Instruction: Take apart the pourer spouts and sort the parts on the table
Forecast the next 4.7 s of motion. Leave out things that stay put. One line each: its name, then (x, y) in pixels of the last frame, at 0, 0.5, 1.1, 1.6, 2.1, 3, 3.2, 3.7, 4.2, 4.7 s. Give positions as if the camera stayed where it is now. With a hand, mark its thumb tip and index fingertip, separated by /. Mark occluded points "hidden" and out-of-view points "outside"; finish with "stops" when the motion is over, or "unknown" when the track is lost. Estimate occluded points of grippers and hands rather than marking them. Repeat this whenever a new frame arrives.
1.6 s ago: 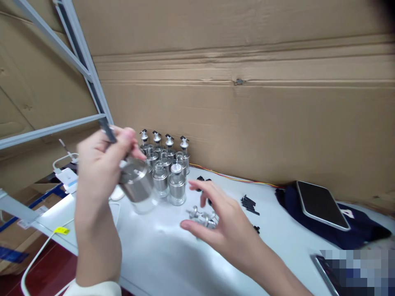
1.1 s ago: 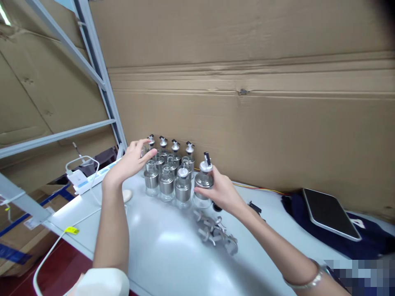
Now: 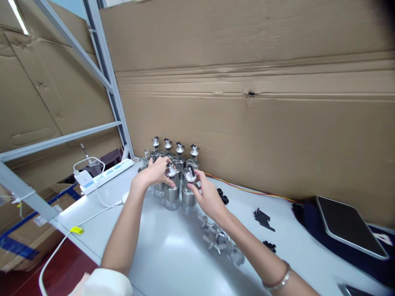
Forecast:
glass bottle with steel sleeve: (189, 195) (188, 194) (189, 278) outside outside (191, 203) (190, 196) (192, 193) stops
glass bottle with steel sleeve: (159, 190) (160, 180) stops
silver pourer spout body: (190, 176) (189, 173) (197, 258) outside outside outside (344, 277) (293, 243) (274, 244) (274, 276)
black spout flip lever: (192, 170) (191, 168) (198, 247) outside outside outside (363, 260) (300, 227) (277, 227) (275, 253)
black ribbed rubber stopper: hidden hidden hidden hidden hidden outside (333, 286) (288, 252) (270, 254) (280, 292)
left hand: (177, 187)/(174, 173) (175, 181)/(175, 154) outside/(220, 234) outside unknown
right hand: (190, 183)/(190, 172) (185, 180)/(188, 168) (179, 261)/(186, 252) outside outside outside/(380, 289) (363, 263)/(336, 257) (297, 229)/(278, 226) (271, 231)/(266, 220) (267, 265)/(263, 252)

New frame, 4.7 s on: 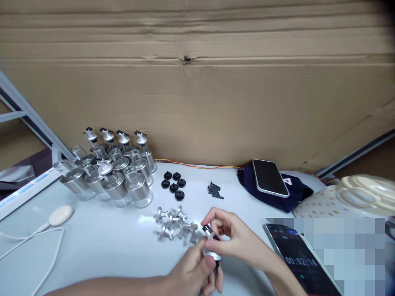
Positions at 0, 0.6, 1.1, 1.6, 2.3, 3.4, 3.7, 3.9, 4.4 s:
silver pourer spout body: (212, 251) (206, 256) (211, 266) (214, 264) stops
black spout flip lever: (210, 232) (210, 240) (222, 222) (225, 196) (224, 202) (217, 198) stops
black ribbed rubber stopper: (215, 265) (205, 265) (208, 271) (211, 278) (211, 279) (212, 279) (212, 279) (212, 279) hidden
left hand: (210, 257)/(223, 255) (222, 264)/(214, 291) (228, 293)/(215, 275) (227, 281)/(218, 274) (230, 285)/(218, 275) (232, 285)/(218, 273) (233, 285)/(219, 274) stops
right hand: (205, 245)/(204, 231) (194, 234)/(199, 246) (225, 202)/(215, 224) (232, 194)/(225, 198) (232, 200)/(225, 199) (222, 205)/(212, 200) (222, 204)/(212, 201) (222, 203)/(214, 202) (211, 244)/(206, 248)

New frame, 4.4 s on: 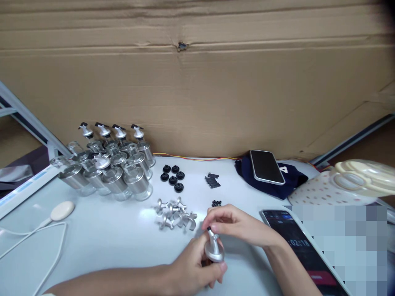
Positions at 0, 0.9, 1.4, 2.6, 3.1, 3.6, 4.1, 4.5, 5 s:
small black spout tip: (209, 229) (210, 234) (208, 231) (209, 230) (218, 198) (227, 203) (222, 204) stops
left hand: (232, 268)/(219, 255) (222, 259)/(219, 250) (226, 254)/(220, 253) (224, 254)/(215, 280) (229, 270)/(216, 261) (232, 271)/(216, 261) (232, 270)/(217, 260) (233, 267)/(217, 260) (232, 265)/(216, 259)
right hand: (210, 230)/(205, 235) (210, 233)/(206, 242) (207, 231)/(205, 238) (207, 229)/(204, 236) (222, 195)/(228, 198) (230, 203)/(225, 205) (231, 208)/(221, 204) (226, 209)/(218, 203) (224, 203)/(218, 200)

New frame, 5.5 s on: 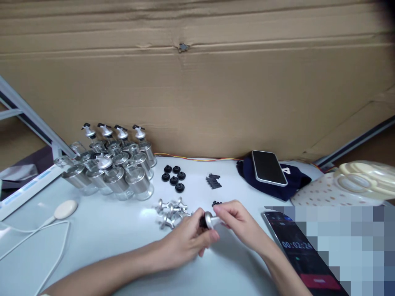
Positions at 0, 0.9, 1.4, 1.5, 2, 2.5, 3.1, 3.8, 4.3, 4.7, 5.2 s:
silver pourer spout body: (211, 220) (202, 218) (210, 221) (209, 225) (201, 220) (201, 214) (228, 190) (219, 185) (206, 215) (199, 217) hidden
black ribbed rubber stopper: (203, 221) (193, 216) (203, 222) (204, 228) (195, 220) (195, 212) (168, 168) (168, 189) (166, 188) stops
pile of silver spout bodies: (172, 212) (172, 212) (172, 212) (172, 212) (172, 212) (172, 212) (172, 212) (172, 212) (172, 212) (185, 222) (184, 229)
left hand: (220, 233)/(211, 232) (194, 214)/(188, 217) (208, 232)/(202, 217) (207, 233)/(201, 219) (194, 215)/(187, 217) (190, 198)/(180, 216) (163, 172)/(168, 165) (160, 185)/(165, 192) (159, 189)/(170, 184) (185, 242)/(187, 206) (183, 252)/(187, 211)
right hand: (211, 207)/(228, 226) (203, 223)/(206, 236) (210, 212)/(221, 234) (208, 212)/(219, 236) (203, 219)/(207, 239) (208, 216)/(200, 215) (233, 188)/(233, 207) (225, 190)/(221, 188) (216, 218)/(205, 212) (204, 225)/(198, 216) (198, 241)/(189, 215)

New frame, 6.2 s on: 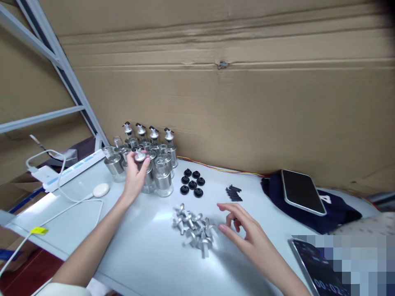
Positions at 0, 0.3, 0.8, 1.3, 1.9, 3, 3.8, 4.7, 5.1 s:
glass bottle with steel sleeve: (146, 177) (138, 179) (172, 180) (163, 183) (160, 183) (163, 188) (163, 189) stops
silver and black pourer spout: (140, 155) (127, 155) (170, 146) (163, 160) (156, 162) (160, 165) (161, 169) (163, 163) (157, 165)
left hand: (146, 158)/(137, 152) (138, 158)/(130, 153) (175, 151)/(174, 148) (169, 165)/(163, 162) (166, 172)/(157, 160) (166, 169)/(163, 159) (167, 172)/(165, 166) stops
right hand: (221, 222)/(215, 209) (223, 220)/(216, 209) (223, 221)/(216, 209) (224, 218)/(216, 207) (187, 187)/(183, 179) (155, 160)/(158, 165) (156, 162)/(161, 171) (158, 156)/(162, 168) (154, 161)/(157, 168)

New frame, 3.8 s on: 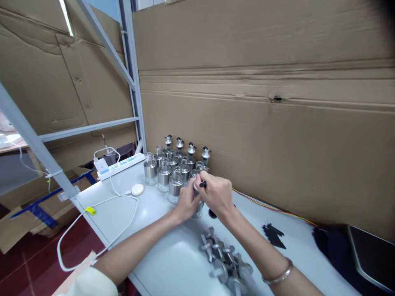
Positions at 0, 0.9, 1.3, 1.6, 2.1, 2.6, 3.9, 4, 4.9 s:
glass bottle with steel sleeve: (197, 205) (197, 207) (197, 208) (198, 207) (195, 205) (193, 197) (197, 199) stops
silver and black pourer spout: (200, 184) (203, 180) (198, 180) (203, 177) (208, 180) (207, 200) (313, 291) (301, 283) (297, 268)
right hand: (198, 177)/(199, 186) (200, 172)/(200, 184) (195, 176)/(197, 183) (198, 170)/(204, 183) (202, 172)/(211, 183) (204, 187)/(203, 190) (285, 245)/(288, 263) (276, 266)/(283, 266) (286, 257)/(290, 259)

